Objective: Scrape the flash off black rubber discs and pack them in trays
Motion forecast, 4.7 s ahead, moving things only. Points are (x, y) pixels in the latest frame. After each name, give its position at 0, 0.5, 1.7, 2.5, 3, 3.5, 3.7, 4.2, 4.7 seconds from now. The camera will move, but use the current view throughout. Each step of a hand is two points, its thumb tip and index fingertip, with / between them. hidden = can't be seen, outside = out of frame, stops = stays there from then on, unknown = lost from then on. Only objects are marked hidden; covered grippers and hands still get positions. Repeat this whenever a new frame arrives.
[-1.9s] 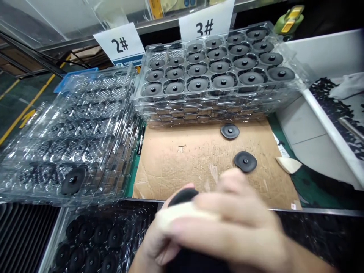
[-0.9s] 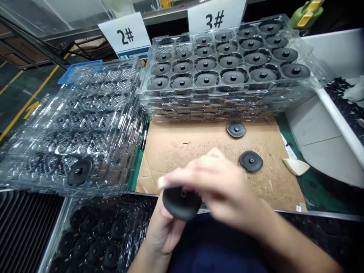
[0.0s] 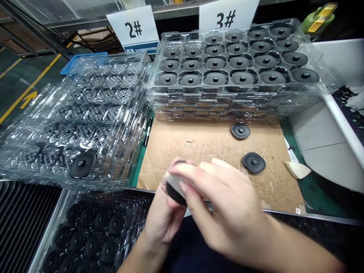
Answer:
black rubber disc: (177, 186) hidden (186, 186) (181, 176) (184, 184) (179, 186) (181, 187) (189, 195) (189, 197)
cream wedge-shaped scraper: (176, 183) (173, 177) (177, 196) (211, 172) (190, 202) (186, 200) (228, 174) (189, 178) (192, 185)
right hand: (187, 200)/(170, 185) (201, 179)/(180, 178) (202, 222)/(179, 206) (217, 176)/(211, 168) (196, 210)/(177, 202) (196, 205)/(176, 195) (231, 176)/(224, 164) (207, 190)/(186, 182) (211, 187)/(191, 184)

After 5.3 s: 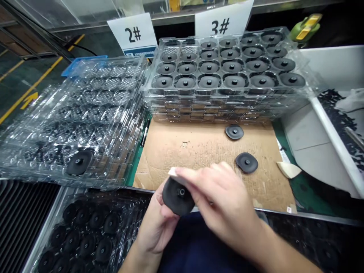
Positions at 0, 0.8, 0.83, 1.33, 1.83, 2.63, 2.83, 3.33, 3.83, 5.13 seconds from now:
black rubber disc: (179, 193) (168, 209) (168, 212) (172, 252) (177, 263) (194, 190) (189, 186) (185, 182) (187, 175) (187, 183)
cream wedge-shaped scraper: (176, 174) (213, 207) (212, 207) (176, 261) outside (197, 174) (180, 165) (228, 184) (172, 178) (215, 172)
left hand: (173, 211)/(181, 176) (146, 230)/(168, 184) (142, 232)/(167, 185) (168, 244)/(172, 212) (167, 258)/(180, 213) (182, 196)/(194, 172) (178, 190)/(190, 168) (183, 188)/(186, 164) (181, 185)/(186, 161) (171, 187)/(184, 164)
right hand: (195, 190)/(180, 174) (214, 199)/(205, 192) (216, 200)/(206, 193) (188, 268)/(162, 247) outside (210, 181)/(189, 171) (205, 183)/(186, 170) (226, 182)/(219, 171) (193, 194)/(175, 179) (219, 170)/(213, 165)

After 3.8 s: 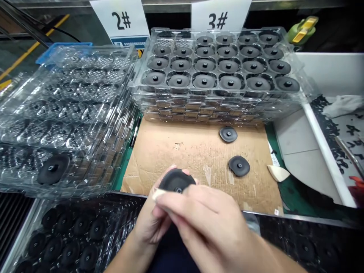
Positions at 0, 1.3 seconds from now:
black rubber disc: (177, 187) (178, 196)
cream wedge-shaped scraper: (159, 195) (208, 177)
left hand: (169, 201)/(177, 170) (159, 203)/(175, 173)
right hand: (182, 214)/(162, 197) (212, 176)/(206, 170)

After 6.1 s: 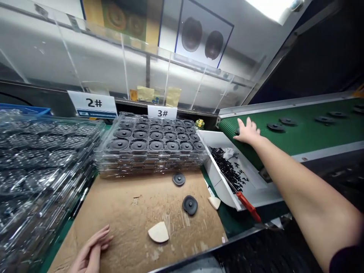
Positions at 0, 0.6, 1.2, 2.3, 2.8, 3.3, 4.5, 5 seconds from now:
cream wedge-shaped scraper: (159, 232) (159, 232) (157, 230) (139, 252) (154, 218) (149, 212) (145, 247) (157, 205)
black rubber disc: (238, 132) (166, 257) (114, 250) (138, 238) (145, 242) (151, 247) (142, 235) (136, 247)
left hand: (103, 239)/(106, 232) (171, 271)/(183, 261) (101, 259)/(112, 233) (140, 242)/(141, 218) unknown
right hand: (231, 136)/(237, 119) outside/(156, 251) (161, 239)/(158, 221) (147, 246)/(134, 231) (164, 240)/(150, 228) (163, 218)/(152, 216) (166, 249)/(150, 244) (163, 212)/(153, 206)

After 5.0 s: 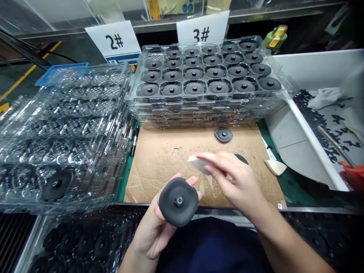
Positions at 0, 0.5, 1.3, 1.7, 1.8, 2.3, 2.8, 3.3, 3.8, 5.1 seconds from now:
cream wedge-shaped scraper: (199, 163) (181, 200) (201, 177) (185, 198) (191, 205) (191, 182) (200, 180) (194, 176) (184, 171) (168, 177)
black rubber disc: (179, 202) (177, 202) (175, 184) (183, 185) (178, 186) (186, 197) (184, 207) (181, 201) (178, 196) hidden
left hand: (166, 205)/(179, 179) (167, 200)/(176, 178) (164, 185)/(169, 167) (183, 189)/(179, 169) (184, 189)/(176, 169) (189, 197)/(186, 175) (177, 209)/(185, 183) unknown
right hand: (209, 173)/(194, 164) (212, 201)/(191, 187) (205, 177)/(196, 170) (193, 206)/(176, 188) (191, 201)/(174, 187) (207, 202)/(185, 197) (207, 177)/(199, 169) (199, 200)/(176, 194) (198, 176)/(180, 171) (193, 182)/(175, 176)

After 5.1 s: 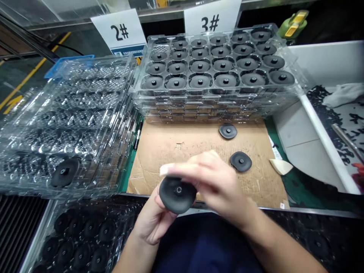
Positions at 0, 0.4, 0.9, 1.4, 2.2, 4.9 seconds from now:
cream wedge-shaped scraper: (169, 170) (198, 187) (202, 167) (200, 176) (203, 175) (203, 175)
black rubber disc: hidden (172, 196) (175, 194) (182, 188) (209, 216) hidden
right hand: (194, 176)/(176, 169) (206, 187)/(196, 178) (205, 170)/(195, 161) (216, 183)/(209, 170) (224, 229)/(215, 216) (325, 227)/(313, 190)

